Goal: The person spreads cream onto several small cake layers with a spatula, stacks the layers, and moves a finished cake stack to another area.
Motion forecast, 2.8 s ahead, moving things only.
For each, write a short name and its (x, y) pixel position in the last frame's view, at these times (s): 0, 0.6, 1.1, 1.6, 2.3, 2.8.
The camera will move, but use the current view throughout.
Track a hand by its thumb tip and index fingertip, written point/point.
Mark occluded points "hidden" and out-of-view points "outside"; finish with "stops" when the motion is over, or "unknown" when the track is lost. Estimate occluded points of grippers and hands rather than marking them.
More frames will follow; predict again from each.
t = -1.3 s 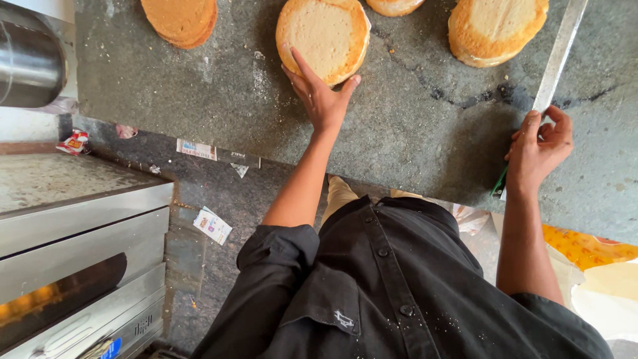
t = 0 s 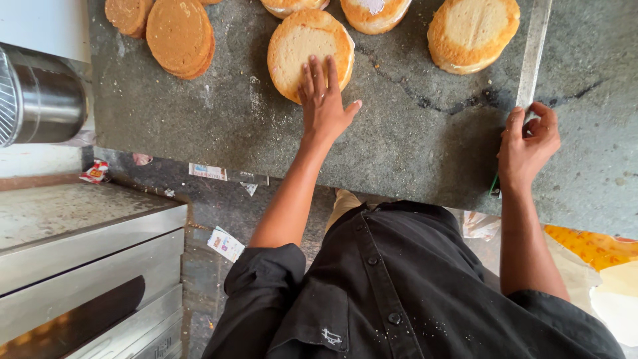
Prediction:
long knife with green handle: (525, 92) (528, 89) (526, 96) (524, 103) (510, 90) (508, 118)
left hand: (359, 104)/(327, 56) (359, 105)/(328, 58) (354, 108)/(325, 61) (335, 92)/(315, 63) (198, 79)/(199, 82) (205, 72)/(197, 70)
right hand: (519, 108)/(525, 108) (519, 116)/(522, 113) (515, 119)/(507, 107) (522, 113)/(510, 133) (513, 111)/(522, 109) (614, 82)/(618, 86)

